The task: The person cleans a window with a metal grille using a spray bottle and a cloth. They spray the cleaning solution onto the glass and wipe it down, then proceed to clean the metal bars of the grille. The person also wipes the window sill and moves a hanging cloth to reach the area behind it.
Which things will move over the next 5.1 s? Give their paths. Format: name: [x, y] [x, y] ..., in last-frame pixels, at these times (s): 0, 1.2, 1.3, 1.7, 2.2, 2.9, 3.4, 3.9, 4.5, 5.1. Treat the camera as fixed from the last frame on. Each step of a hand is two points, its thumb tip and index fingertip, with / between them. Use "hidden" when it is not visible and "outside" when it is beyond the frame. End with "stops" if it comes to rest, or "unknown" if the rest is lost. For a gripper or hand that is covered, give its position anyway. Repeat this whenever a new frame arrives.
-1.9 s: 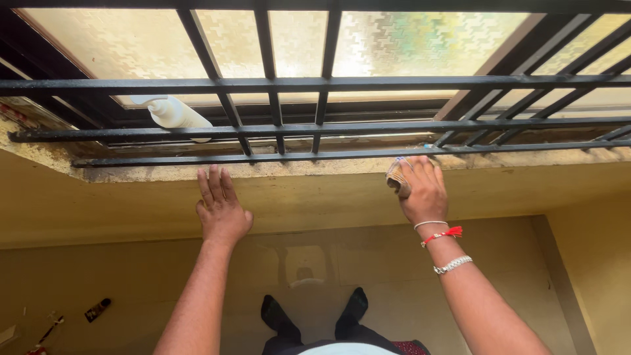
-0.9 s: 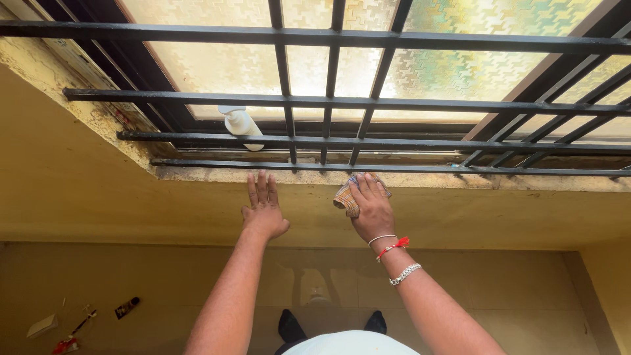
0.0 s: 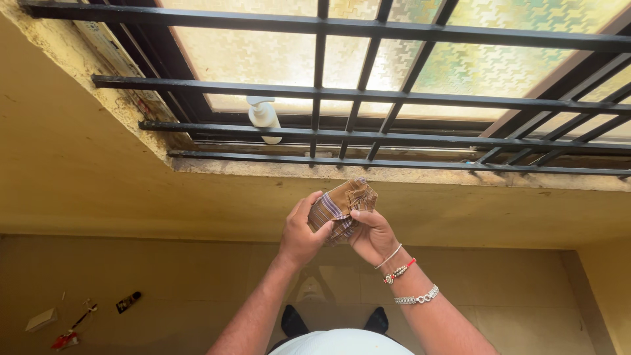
brown checked cloth: [342, 207] [276, 187] [279, 192] [249, 178] [198, 173] [230, 162] [212, 158] [270, 162] [254, 188] [252, 177]
left hand: [333, 226]/[321, 191] [285, 190]/[279, 169] [284, 196]/[286, 176] [255, 180]/[254, 165] [209, 172]/[195, 161] [235, 164]/[235, 146] [220, 166]/[227, 149] [277, 164]/[278, 155] [258, 198]/[253, 170] [247, 183]/[255, 166]
right hand: [353, 213]/[343, 198] [405, 177]/[411, 164] [401, 174]/[409, 170] [396, 171]/[407, 169] [398, 170]/[406, 167] [397, 170]/[409, 171] [396, 172]/[406, 165] stops

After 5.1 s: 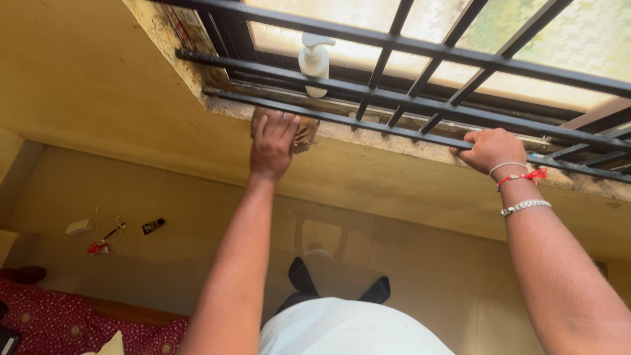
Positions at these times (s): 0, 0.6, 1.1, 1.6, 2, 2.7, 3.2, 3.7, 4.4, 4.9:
brown checked cloth: [288, 129] [274, 125] [287, 133] [293, 128] [243, 125] [242, 135] [298, 144] [266, 135] [348, 154] [424, 183]
left hand: [281, 135]/[293, 118] [268, 128]/[279, 112] [271, 134]/[283, 116] [291, 135]/[302, 119] [234, 135]/[244, 112] [249, 145]/[243, 123] [293, 134]/[302, 137] [266, 127]/[279, 133] [352, 159]/[361, 167] [418, 216]/[419, 198]
right hand: [449, 152]/[464, 143] [453, 151]/[467, 149] [444, 152]/[467, 153] [446, 151]/[466, 147] [445, 152]/[465, 151] [447, 151]/[465, 152] [447, 152]/[469, 152] [448, 153]/[470, 154] [361, 177]/[357, 164] [421, 188]/[414, 181]

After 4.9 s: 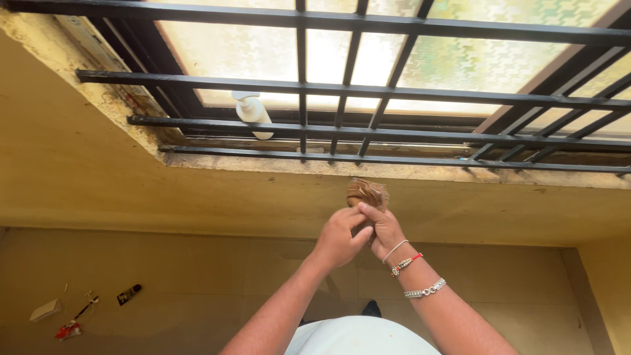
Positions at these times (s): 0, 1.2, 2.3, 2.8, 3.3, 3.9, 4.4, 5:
brown checked cloth: [367, 196] [426, 179] [415, 179] [425, 181] [431, 182] [410, 178] [362, 182] [368, 185]
left hand: [366, 227]/[365, 211] [287, 200]/[267, 159] [293, 210]/[268, 162] [287, 206]/[264, 160] [290, 208]/[265, 161] [289, 208]/[263, 162] [289, 209]/[266, 161] [277, 196]/[264, 162]
right hand: [365, 202]/[360, 197] [430, 186]/[422, 169] [416, 189]/[411, 166] [425, 189]/[424, 167] [429, 191]/[429, 168] [406, 183]/[407, 166] [364, 191]/[363, 169] [371, 192]/[368, 172]

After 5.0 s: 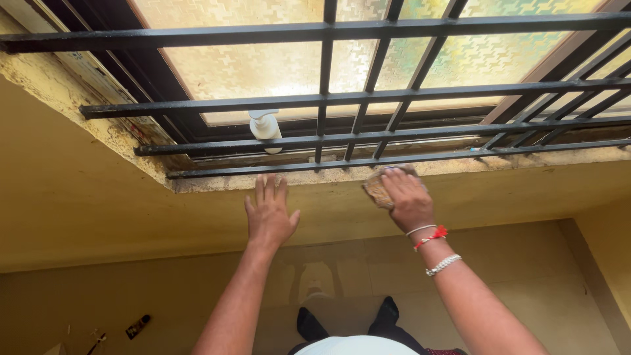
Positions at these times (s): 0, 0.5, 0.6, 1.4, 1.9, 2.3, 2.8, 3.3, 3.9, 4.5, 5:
brown checked cloth: [386, 186] [415, 174] [412, 177] [433, 170] [442, 173] [432, 176] [460, 171] [447, 170] [511, 176] [569, 164] [578, 166]
left hand: [295, 208]/[278, 175] [255, 149]/[232, 142] [255, 141]/[235, 142] [238, 134]/[238, 140] [240, 144]/[238, 147] [256, 149]/[247, 142] [454, 95]/[451, 93] [459, 95]/[453, 93] [460, 94]/[452, 92] [446, 81]/[433, 99] [482, 90]/[472, 93]
right hand: [391, 193]/[385, 173] [420, 185]/[416, 164] [410, 182]/[410, 165] [423, 174]/[424, 162] [434, 176]/[435, 161] [437, 181]/[429, 164] [455, 175]/[454, 159] [450, 173]/[441, 161] [526, 188]/[510, 165] [570, 167]/[568, 153] [577, 176]/[576, 156]

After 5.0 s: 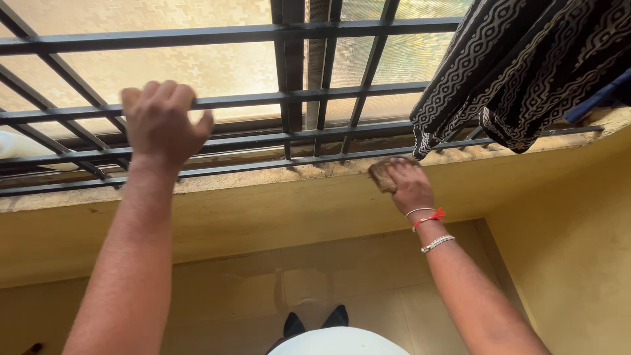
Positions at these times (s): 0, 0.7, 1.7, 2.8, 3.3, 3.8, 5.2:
brown checked cloth: [388, 175] [392, 170] [397, 167] [369, 169] [367, 192] [372, 179] [388, 171]
left hand: [206, 105]/[190, 109] [280, 104]/[240, 115] [275, 110]/[233, 119] [275, 109]/[237, 117] [277, 107]/[237, 115] [278, 110]/[237, 119] [264, 99]/[241, 113]
right hand: [388, 184]/[385, 165] [398, 176]/[395, 165] [395, 170]/[394, 167] [369, 175]/[371, 163] [379, 182]/[367, 176] [384, 180]/[372, 171] [394, 177]/[387, 157]

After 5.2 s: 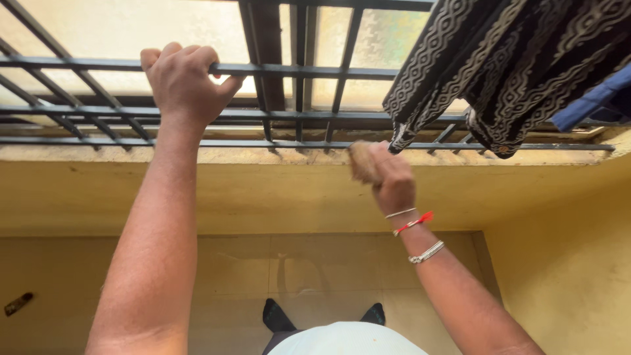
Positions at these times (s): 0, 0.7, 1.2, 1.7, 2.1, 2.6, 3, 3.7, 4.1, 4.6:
brown checked cloth: [367, 163] [287, 163] [316, 157] [366, 156] [397, 178] [454, 181] [465, 175] [518, 168] [508, 161] [554, 164]
left hand: [239, 69]/[211, 81] [238, 71]/[212, 80] [232, 89]/[215, 67] [246, 171]/[232, 133] [245, 175]/[231, 131] [253, 175]/[229, 130] [393, 171]/[396, 147] [395, 175]/[387, 134] [393, 173]/[375, 140] [512, 176]/[496, 154]
right hand: [373, 170]/[366, 148] [294, 167]/[280, 153] [327, 161]/[314, 145] [379, 161]/[375, 146] [397, 181]/[396, 161] [462, 187]/[458, 166] [486, 182]/[474, 165] [530, 171]/[521, 159] [527, 163]/[516, 155] [568, 162]/[553, 154]

